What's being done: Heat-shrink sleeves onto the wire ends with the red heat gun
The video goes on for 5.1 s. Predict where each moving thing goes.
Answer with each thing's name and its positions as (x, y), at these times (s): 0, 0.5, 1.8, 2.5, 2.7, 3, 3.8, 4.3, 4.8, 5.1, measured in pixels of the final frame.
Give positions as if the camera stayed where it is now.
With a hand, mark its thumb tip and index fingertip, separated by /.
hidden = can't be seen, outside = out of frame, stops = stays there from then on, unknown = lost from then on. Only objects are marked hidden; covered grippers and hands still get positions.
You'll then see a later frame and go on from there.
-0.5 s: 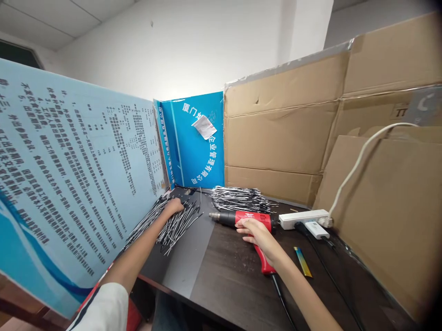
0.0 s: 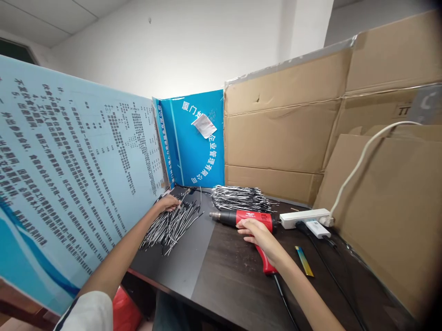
bundle of black and white wires: hidden hidden (260, 220) (258, 221) (260, 222) (258, 221) (252, 216) (245, 236) stops
left hand: (184, 203)/(178, 204) (182, 201)/(175, 203) (260, 187)/(262, 188) (255, 184)/(260, 188) (258, 190)/(266, 197) (256, 188)/(261, 193) (254, 190)/(259, 200) (262, 214)/(264, 226) (265, 214)/(266, 225) (262, 211)/(264, 223)
right hand: (242, 219)/(239, 224) (241, 219)/(238, 225) (259, 205)/(253, 213) (258, 206)/(254, 214) (259, 206)/(256, 215) (257, 206)/(254, 215) (264, 205)/(260, 203) (262, 204)/(261, 205) (264, 206)/(264, 208) (264, 207)/(266, 204)

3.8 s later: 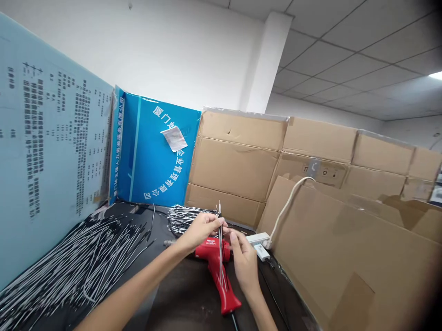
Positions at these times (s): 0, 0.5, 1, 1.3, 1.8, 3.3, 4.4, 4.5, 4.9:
bundle of black and white wires: (221, 248) (211, 274) (211, 274) (211, 271) (208, 272) (209, 288) stops
left hand: (227, 220)/(229, 230) (231, 246)/(230, 259) (232, 245)/(229, 256) (230, 242)/(228, 254) (231, 244)/(228, 257) (226, 245)/(230, 231) (229, 245)/(230, 238) (229, 246)/(230, 239) (223, 240)/(229, 237)
right hand: (232, 235)/(227, 232) (231, 234)/(227, 234) (231, 235)/(229, 236) (231, 236)/(231, 232) (228, 237)/(228, 240) (222, 243)/(220, 242) stops

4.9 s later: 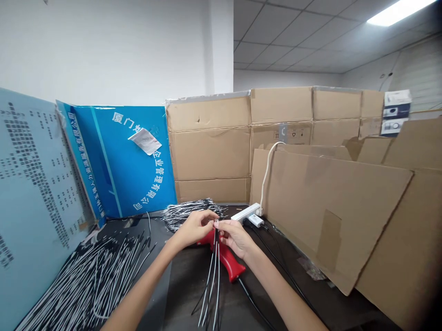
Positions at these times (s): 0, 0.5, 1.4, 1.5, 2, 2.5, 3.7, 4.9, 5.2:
bundle of black and white wires: (213, 268) (215, 268) (214, 271) (214, 271) (216, 271) (217, 275) (223, 253) (226, 253) (225, 257)
left hand: (215, 222)/(221, 218) (215, 221)/(220, 215) (215, 222)/(220, 223) (215, 222)/(219, 223) (213, 224)/(225, 221) (218, 220)/(218, 227) unknown
right hand: (215, 224)/(215, 226) (216, 223)/(216, 225) (215, 223)/(216, 226) (215, 223)/(216, 226) (215, 224)/(216, 227) (213, 226)/(213, 229) (229, 211)/(230, 215) (231, 210)/(231, 212) (226, 213)/(227, 215)

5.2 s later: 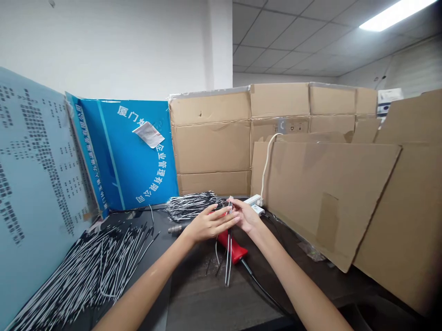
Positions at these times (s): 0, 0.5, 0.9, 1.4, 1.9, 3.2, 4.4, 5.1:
bundle of black and white wires: (228, 239) (233, 244) (234, 251) (230, 260) (200, 192) (216, 205) (218, 208) (219, 207)
left hand: (223, 224)/(237, 221) (227, 228)/(246, 228) (233, 233)/(247, 236) (234, 237)/(231, 244) (202, 183)/(216, 197) (216, 196)/(214, 214) (216, 195)/(224, 199) (216, 197)/(218, 203)
right hand: (228, 199)/(230, 200) (228, 197)/(229, 200) (223, 204)/(226, 207) (221, 210)/(225, 215) (224, 198)/(221, 205) (217, 204)/(214, 214) (216, 206)/(218, 218) (217, 205)/(214, 214)

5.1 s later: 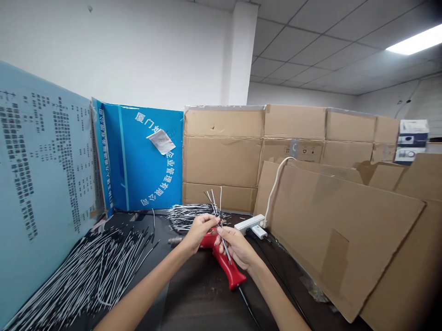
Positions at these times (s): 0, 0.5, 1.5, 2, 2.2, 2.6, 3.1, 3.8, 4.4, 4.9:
bundle of black and white wires: (222, 229) (220, 231) (219, 233) (217, 233) (215, 234) (216, 235) (220, 244) stops
left hand: (220, 218)/(221, 224) (215, 213)/(218, 217) (215, 212)/(222, 217) (213, 210)/(220, 216) (213, 211)/(220, 216) (214, 210)/(220, 214) (223, 219)/(229, 226) (217, 216)/(219, 224) (214, 213)/(215, 217) (220, 222)/(215, 228)
right hand: (220, 227)/(216, 235) (219, 229)/(213, 234) (218, 231)/(211, 236) (216, 234)/(209, 240) (215, 235)/(208, 242) (215, 238)/(208, 246) (217, 229)/(213, 236) stops

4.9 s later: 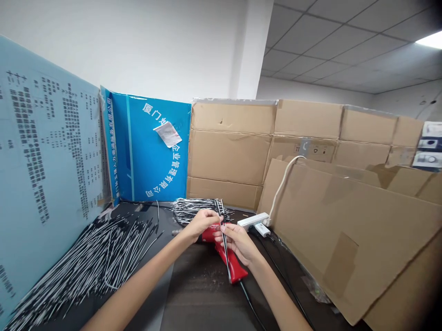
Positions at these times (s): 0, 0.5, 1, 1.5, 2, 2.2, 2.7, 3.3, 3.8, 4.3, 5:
left hand: (225, 217)/(219, 223) (220, 209)/(217, 214) (223, 212)/(221, 215) (218, 207)/(219, 209) (224, 213)/(226, 214) (220, 210)/(222, 214) (218, 209)/(220, 213) (223, 214)/(229, 220) (226, 217)/(230, 222) (230, 219)/(232, 226) (237, 227)/(237, 234)
right hand: (221, 226)/(218, 229) (219, 228)/(216, 232) (218, 228)/(214, 233) (218, 229)/(214, 233) (220, 226)/(216, 230) (218, 229)/(215, 233) (217, 229)/(214, 234) (222, 224)/(218, 226) (223, 225)/(218, 230) (235, 217)/(231, 213) (240, 214)/(237, 213)

